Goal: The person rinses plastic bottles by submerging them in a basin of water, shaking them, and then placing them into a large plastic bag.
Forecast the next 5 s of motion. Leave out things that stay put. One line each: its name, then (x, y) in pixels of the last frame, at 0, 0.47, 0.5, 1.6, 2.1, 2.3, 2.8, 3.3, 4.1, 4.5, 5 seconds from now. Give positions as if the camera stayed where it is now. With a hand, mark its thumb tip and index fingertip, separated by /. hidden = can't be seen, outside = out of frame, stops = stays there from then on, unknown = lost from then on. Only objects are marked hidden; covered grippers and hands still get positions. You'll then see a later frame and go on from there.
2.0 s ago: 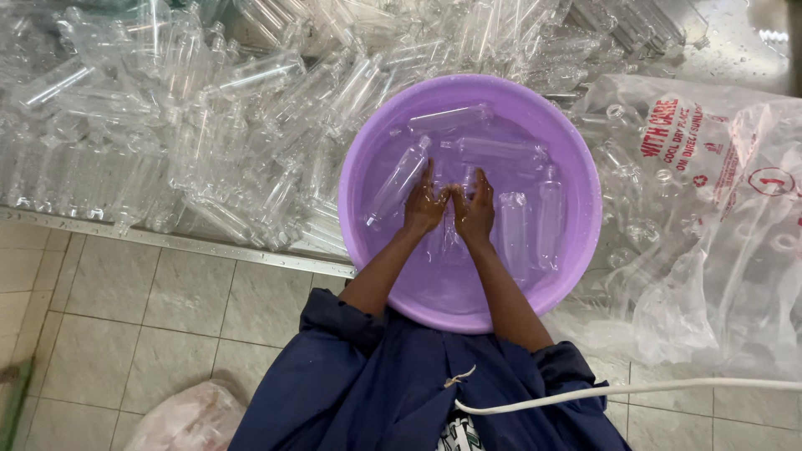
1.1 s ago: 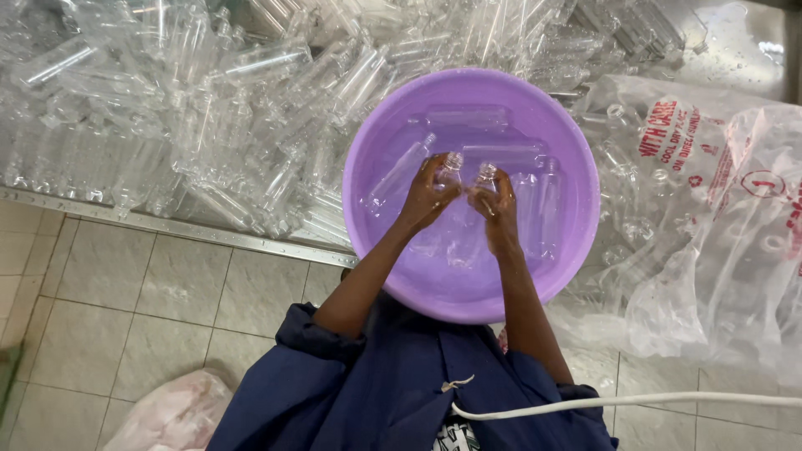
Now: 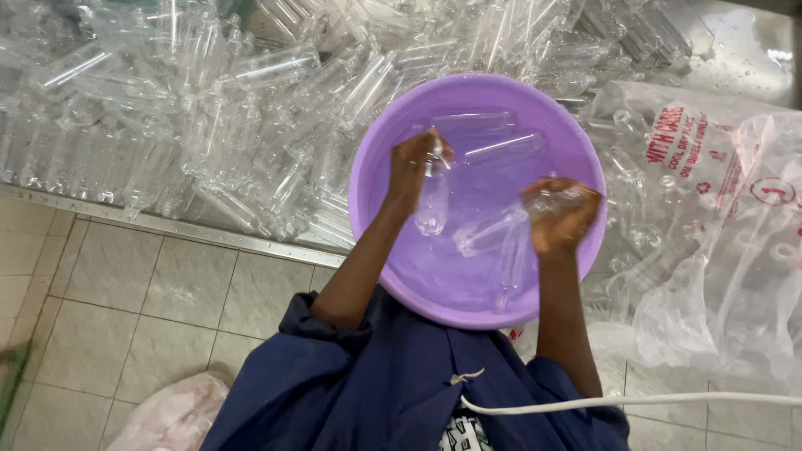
clear plastic bottle: (551, 203) (509, 200) (501, 205) (503, 217) (482, 173) (490, 162) (511, 188) (521, 178) (477, 146) (473, 219) (469, 216)
clear plastic bottle: (434, 190) (440, 186) (439, 187) (437, 170) (440, 176) (433, 181) (514, 255) stops
clear plastic bottle: (491, 232) (491, 232) (491, 232) (491, 232) (491, 232) (491, 232) (491, 232) (423, 228) (369, 251) hidden hidden
left hand: (431, 132)/(446, 144) (406, 129)/(421, 138) (417, 130)/(432, 142) (465, 153)/(462, 153) (470, 157)/(468, 148) (464, 132)/(469, 129) (448, 178)/(459, 186) (484, 229)/(459, 204) (452, 233)/(447, 209) (475, 242)/(457, 211) (480, 240)/(453, 215)
right hand: (594, 193)/(563, 188) (554, 188)/(523, 190) (529, 186)/(497, 192) (514, 196)/(506, 195) (474, 149)/(463, 140) (477, 172)/(499, 145) (542, 208)/(570, 181) (534, 194)/(576, 152) (449, 122)/(455, 120) (486, 185)/(480, 188) (480, 185)/(468, 194)

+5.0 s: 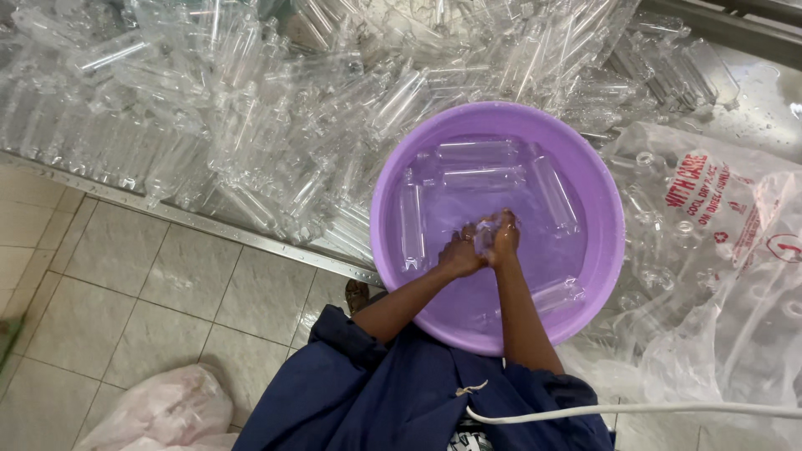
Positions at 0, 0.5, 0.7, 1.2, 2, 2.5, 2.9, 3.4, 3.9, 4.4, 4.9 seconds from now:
clear plastic bottle: (486, 234) (569, 231) (589, 243) (524, 234) (488, 238) (499, 240) (488, 236) (530, 231) (493, 238) (484, 210) (472, 205)
left hand: (496, 261)/(470, 232) (473, 236)/(461, 201) (436, 207)/(435, 186) (483, 232)/(479, 192) (479, 205)/(490, 211) (495, 276)/(480, 236) (476, 265)/(470, 225) (488, 272)/(467, 213) (486, 263)/(500, 208) (472, 212)/(437, 190) (490, 228)/(467, 190)
right hand: (501, 205)/(487, 212) (658, 221)/(629, 215) (675, 244)/(656, 238) (556, 220)/(530, 220) (533, 182)/(517, 218) (534, 211)/(517, 213) (503, 213)/(504, 213) (586, 200)/(581, 206) (524, 236)/(514, 238) (554, 224)/(544, 226) (551, 232)/(543, 216)

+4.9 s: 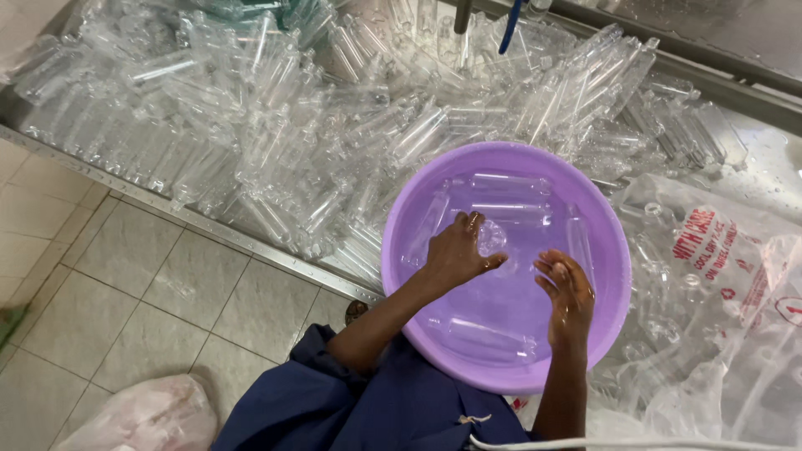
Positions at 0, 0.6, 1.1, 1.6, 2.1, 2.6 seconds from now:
clear plastic bottle: (486, 236) (362, 72) hidden hidden hidden hidden
clear plastic bottle: (482, 338) (482, 338) (482, 338) (523, 254) (520, 256) (513, 268)
left hand: (502, 259)/(482, 221) (360, 83)/(317, 71) (358, 111)/(344, 121) (492, 265)/(475, 245) (504, 287)/(494, 254) (495, 296)/(494, 262)
right hand: (561, 268)/(554, 253) (530, 310)/(529, 292) (443, 326)/(454, 282) (496, 269)/(512, 266) (544, 256)/(536, 253) (532, 257)/(525, 258)

